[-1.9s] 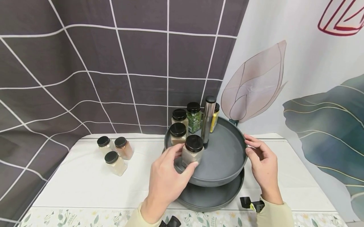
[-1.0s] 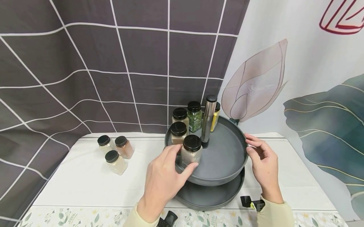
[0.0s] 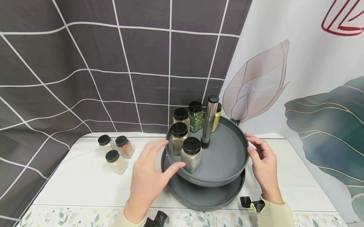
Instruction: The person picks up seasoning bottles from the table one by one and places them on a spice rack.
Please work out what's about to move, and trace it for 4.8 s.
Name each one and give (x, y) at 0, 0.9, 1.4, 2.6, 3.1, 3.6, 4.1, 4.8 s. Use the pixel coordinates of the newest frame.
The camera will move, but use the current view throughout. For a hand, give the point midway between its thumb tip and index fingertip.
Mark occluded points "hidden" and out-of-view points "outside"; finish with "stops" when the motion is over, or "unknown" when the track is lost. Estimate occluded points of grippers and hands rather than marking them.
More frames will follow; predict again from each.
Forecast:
left hand: (178, 152) (121, 142) (107, 144) (110, 153) (115, 160) (115, 161) (114, 159) (113, 153)
right hand: (253, 143) (252, 142) (252, 143) (249, 147) (246, 147) (247, 148) (248, 147) (252, 146)

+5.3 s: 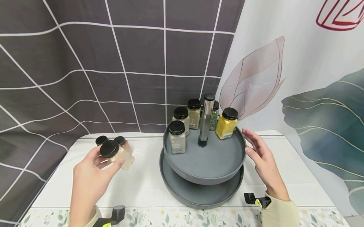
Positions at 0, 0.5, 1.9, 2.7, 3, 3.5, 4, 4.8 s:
jar of cream powder: (117, 154) (120, 155) (183, 145) (189, 150) (189, 151) (190, 151) (189, 152) (183, 146)
left hand: (117, 153) (121, 153) (186, 144) (195, 150) (195, 151) (195, 152) (187, 152) (144, 143)

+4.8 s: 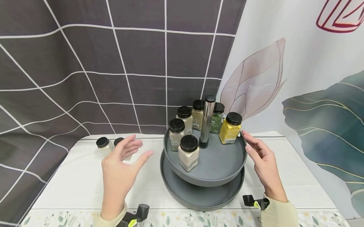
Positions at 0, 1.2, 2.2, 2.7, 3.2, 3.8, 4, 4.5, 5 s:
jar of white powder: (105, 146) (105, 146) (105, 146) (106, 148) (106, 148) (106, 147) (106, 147) (101, 147) (95, 143)
left hand: (145, 145) (110, 145) (99, 145) (100, 145) (105, 146) (106, 147) (106, 148) (100, 147) (96, 142)

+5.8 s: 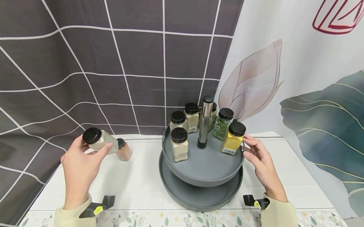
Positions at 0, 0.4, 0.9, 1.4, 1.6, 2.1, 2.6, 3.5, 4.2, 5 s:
jar of white powder: (101, 141) (108, 140) (121, 139) (140, 142) (148, 142) (170, 144) (190, 149) (198, 155) stops
left hand: (103, 140) (112, 140) (125, 138) (146, 142) (154, 142) (176, 145) (197, 151) (206, 155) stops

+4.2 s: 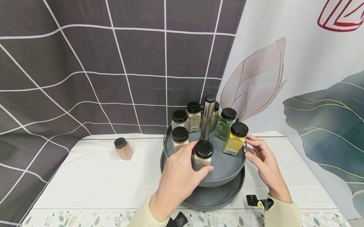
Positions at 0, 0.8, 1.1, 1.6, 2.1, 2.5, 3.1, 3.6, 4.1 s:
left hand: (208, 156) (205, 157) (195, 156) (159, 149) (129, 141) (119, 141) (113, 141) (111, 143) (115, 145)

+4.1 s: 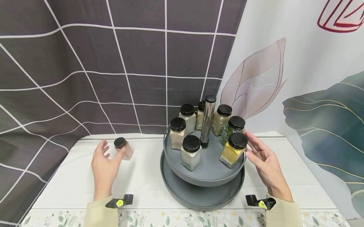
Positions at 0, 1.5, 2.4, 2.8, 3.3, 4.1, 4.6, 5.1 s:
jar of orange-brown spice: (124, 148) (123, 149) (122, 148) (120, 144) (120, 139) hidden (157, 141) (189, 149)
left hand: (115, 145) (120, 148) (118, 147) (116, 143) (115, 137) (127, 135) (146, 141) unknown

